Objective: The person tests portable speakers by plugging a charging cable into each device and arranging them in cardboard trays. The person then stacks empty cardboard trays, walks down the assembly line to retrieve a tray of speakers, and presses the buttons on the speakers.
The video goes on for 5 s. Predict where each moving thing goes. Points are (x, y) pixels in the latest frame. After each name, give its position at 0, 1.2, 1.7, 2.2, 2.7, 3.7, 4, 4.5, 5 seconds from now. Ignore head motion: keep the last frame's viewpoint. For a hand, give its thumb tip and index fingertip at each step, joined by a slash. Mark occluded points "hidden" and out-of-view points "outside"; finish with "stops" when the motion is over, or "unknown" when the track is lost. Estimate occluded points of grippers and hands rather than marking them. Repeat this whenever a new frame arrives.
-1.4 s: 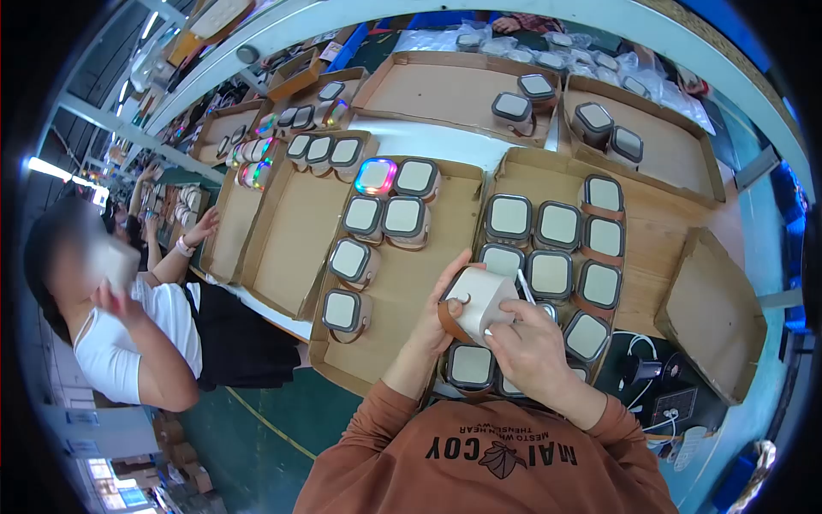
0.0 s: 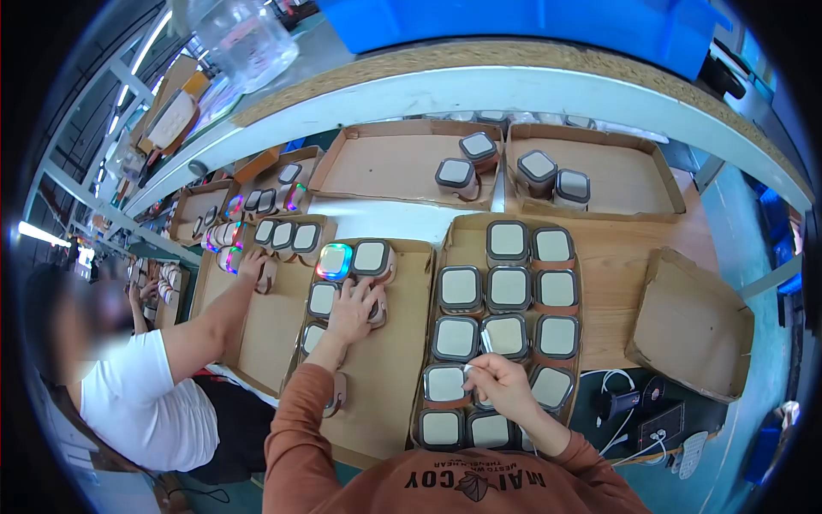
white charging cables: (483, 357) (473, 376) (541, 374) (545, 363) (523, 341) (376, 431) (385, 414) (382, 401) (359, 409)
beige speaker with brown strap: (369, 307) (455, 366) (463, 236) (460, 246) stops
beige speaker with brown strap: (372, 260) (372, 260) (372, 260) (372, 260) (373, 265) (368, 411) (370, 423) (380, 446) (380, 446)
beige speaker with brown strap: (333, 392) (333, 392) (333, 392) (333, 392) (333, 392) (333, 392) (333, 392) (326, 388) (349, 405)
left hand: (373, 324)/(380, 289) (451, 389)/(450, 323) (464, 255)/(478, 206) (462, 262)/(485, 229) (381, 281)/(384, 244) (336, 428)/(356, 369) (367, 452)/(352, 388) (330, 408)/(333, 380) (300, 411)/(329, 372)
right hand: (471, 371)/(467, 371) (473, 377)/(475, 371) (568, 362)/(562, 361) (565, 349)/(557, 350) (526, 352)/(520, 355) (378, 435)/(378, 431) (386, 431)/(389, 431) (386, 415)/(386, 416) (357, 430)/(358, 426)

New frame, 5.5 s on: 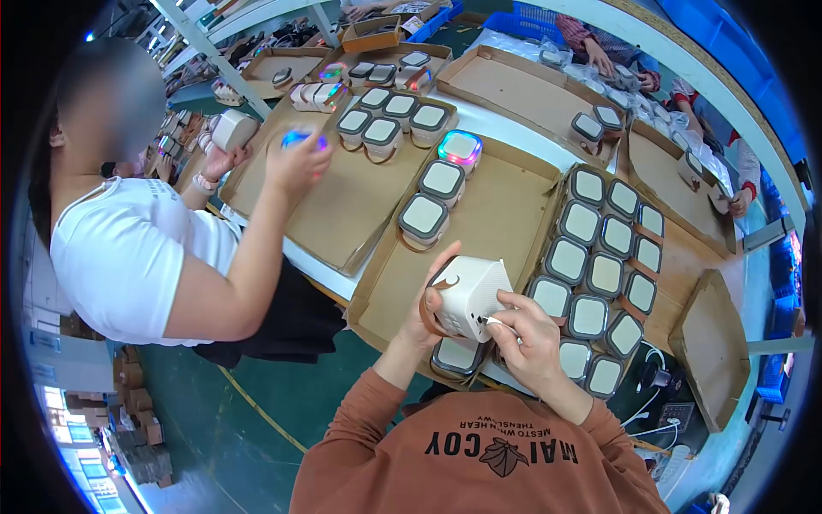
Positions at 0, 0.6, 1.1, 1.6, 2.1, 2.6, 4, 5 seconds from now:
white charging cables: (493, 321) (524, 286) (529, 282) (528, 267) (566, 278) (539, 286) (554, 252) (554, 278)
beige speaker with brown strap: (424, 218) (424, 218) (429, 220) (481, 250) (508, 284) (507, 251) (509, 236) (509, 236)
beige speaker with brown strap: (443, 181) (443, 181) (443, 181) (443, 181) (443, 181) (443, 181) (508, 273) (525, 207)
left hand: (430, 296)/(458, 247) (464, 319)/(457, 246) (435, 239)/(452, 206) (455, 231)/(476, 209) (500, 298)/(502, 240) (493, 254)/(513, 228) (506, 288)/(513, 227) (469, 160)/(482, 126)
right hand: (492, 326)/(495, 320) (502, 313)/(502, 309) (519, 302)/(516, 303) (509, 291)/(511, 288) (523, 303)/(528, 297) (543, 306)/(539, 305) (528, 286)/(533, 281) (555, 306)/(552, 305)

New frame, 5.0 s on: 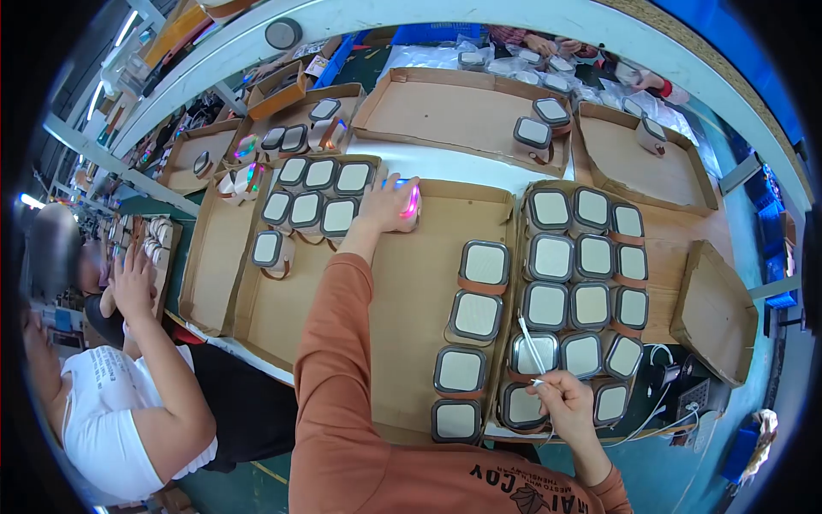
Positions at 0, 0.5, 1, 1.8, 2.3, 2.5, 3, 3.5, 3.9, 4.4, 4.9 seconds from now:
white charging cables: (534, 355) (521, 356) (506, 367) (481, 399) (558, 337) (527, 367) (550, 333) (538, 325) (529, 328) (515, 324) (517, 333)
beige speaker with brown strap: (401, 206) (403, 211) (396, 240) (443, 363) (502, 352) (508, 336) (496, 311) (480, 203) (478, 204) (470, 205) (470, 205)
beige speaker with brown strap: (339, 218) (339, 218) (339, 218) (339, 218) (339, 218) (339, 218) (339, 218) (339, 218) (339, 218) (344, 223) (327, 233)
left hand: (409, 222)/(413, 178) (398, 222)/(413, 181) (401, 263)/(382, 209) (439, 416)/(431, 309) (491, 403)/(491, 292) (493, 381)/(494, 283) (493, 341)/(486, 264) (477, 216)/(490, 174) (470, 222)/(489, 181) (344, 239)/(352, 200) (340, 241)/(298, 228)
right hand: (541, 386)/(537, 384) (520, 392)/(517, 390) (495, 399)/(492, 397) (485, 404)/(484, 396) (525, 392)/(530, 385) (531, 372)/(538, 364) (542, 350)/(547, 342) (542, 356)/(539, 355) (521, 366)/(518, 362) (508, 358)/(504, 358) (536, 343)/(532, 344)

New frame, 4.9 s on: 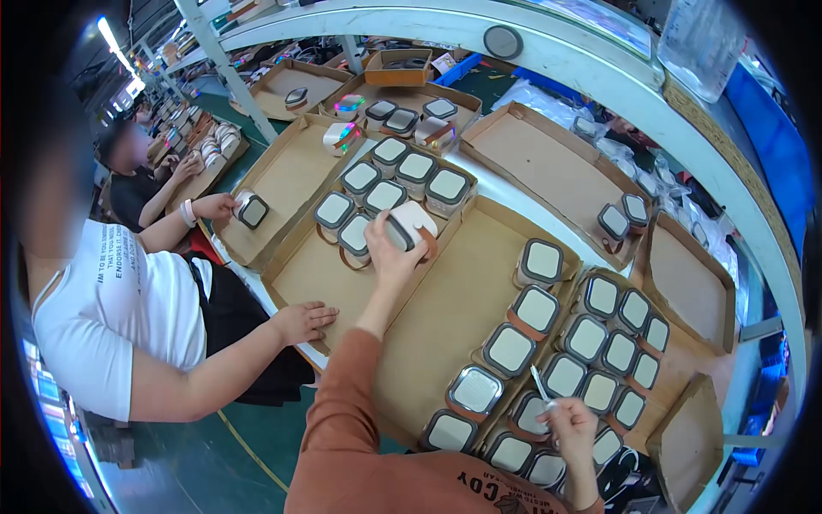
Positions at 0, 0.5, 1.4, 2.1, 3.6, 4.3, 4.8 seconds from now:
white charging cables: (543, 392) (523, 386) (516, 410) (546, 390) (585, 419) (550, 386) (558, 383)
beige speaker with brown strap: (410, 227) (506, 360) (503, 391) (414, 410) stops
beige speaker with brown strap: (358, 238) (358, 238) (358, 238) (358, 238) (506, 380) (430, 359) (430, 359)
left hand: (419, 241)/(387, 210) (483, 365)/(499, 319) (494, 410)/(513, 352) (409, 385)/(431, 351) (509, 399)/(522, 337) (450, 338)/(468, 316) (451, 202)/(468, 173)
right hand: (555, 407)/(550, 406) (526, 393)/(529, 382) (515, 415)/(523, 406) (555, 401)/(550, 399) (528, 414)/(536, 406) (575, 392)/(567, 391) (589, 382)/(583, 382)

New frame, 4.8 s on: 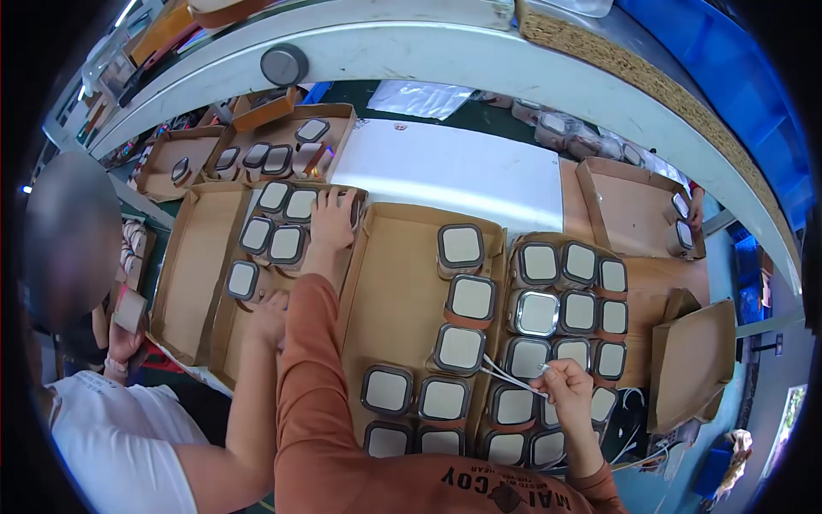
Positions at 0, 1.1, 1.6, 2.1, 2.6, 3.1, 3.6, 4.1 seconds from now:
white charging cables: (516, 380) (556, 460) (480, 390) (480, 371) (481, 378) (447, 447) (549, 447) (472, 389)
beige speaker with brown strap: (342, 209) (457, 420) (404, 327) (395, 357) stops
beige speaker with brown strap: hidden (333, 254) (333, 254) (339, 237) (321, 277) (433, 389) (450, 410) (392, 295)
left hand: (348, 228)/(354, 192) (441, 407)/(440, 344) (406, 343)/(387, 279) (340, 248)/(349, 214) (338, 285)/(289, 267) (416, 402)/(416, 343) (447, 428)/(445, 350) (395, 313)/(388, 260)
right hand: (549, 368)/(543, 369) (473, 440)/(476, 436) (491, 408)/(486, 406) (498, 381)/(495, 379) (493, 391)/(490, 390) (446, 455)/(447, 445) (469, 424)/(473, 417) (486, 397)/(479, 395)

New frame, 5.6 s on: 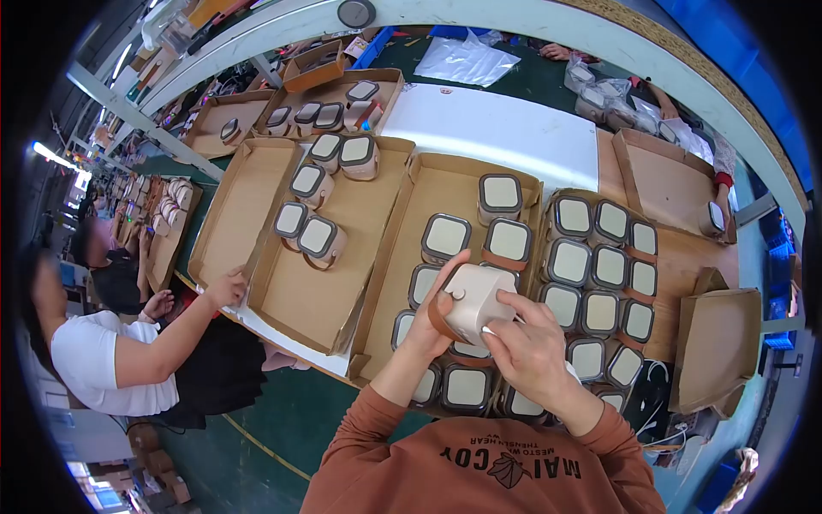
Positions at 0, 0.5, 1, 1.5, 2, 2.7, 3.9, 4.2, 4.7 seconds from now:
white charging cables: (569, 369) (507, 308) (529, 312) (512, 311) (485, 314) (491, 351) (559, 333) (627, 455) (591, 438)
beige speaker with brown strap: (477, 303) (460, 253) (452, 198) (462, 191) stops
beige speaker with brown strap: (321, 240) (321, 240) (321, 240) (324, 253) (390, 283) (464, 338) (434, 186) stops
left hand: (442, 295)/(467, 253) (471, 279)/(450, 207) (437, 206)/(450, 171) (324, 276)/(320, 229) (376, 287)/(380, 260) (439, 336)/(461, 281) (428, 201)/(447, 162) (442, 197)/(456, 168) (426, 211)/(445, 177)
right hand: (493, 335)/(496, 325) (528, 318)/(522, 322) (568, 309)/(564, 310) (534, 308)/(529, 310) (498, 326)/(495, 325) (490, 356)/(493, 347) (610, 344)/(608, 344) (624, 460)/(628, 460) (561, 425)/(555, 423)

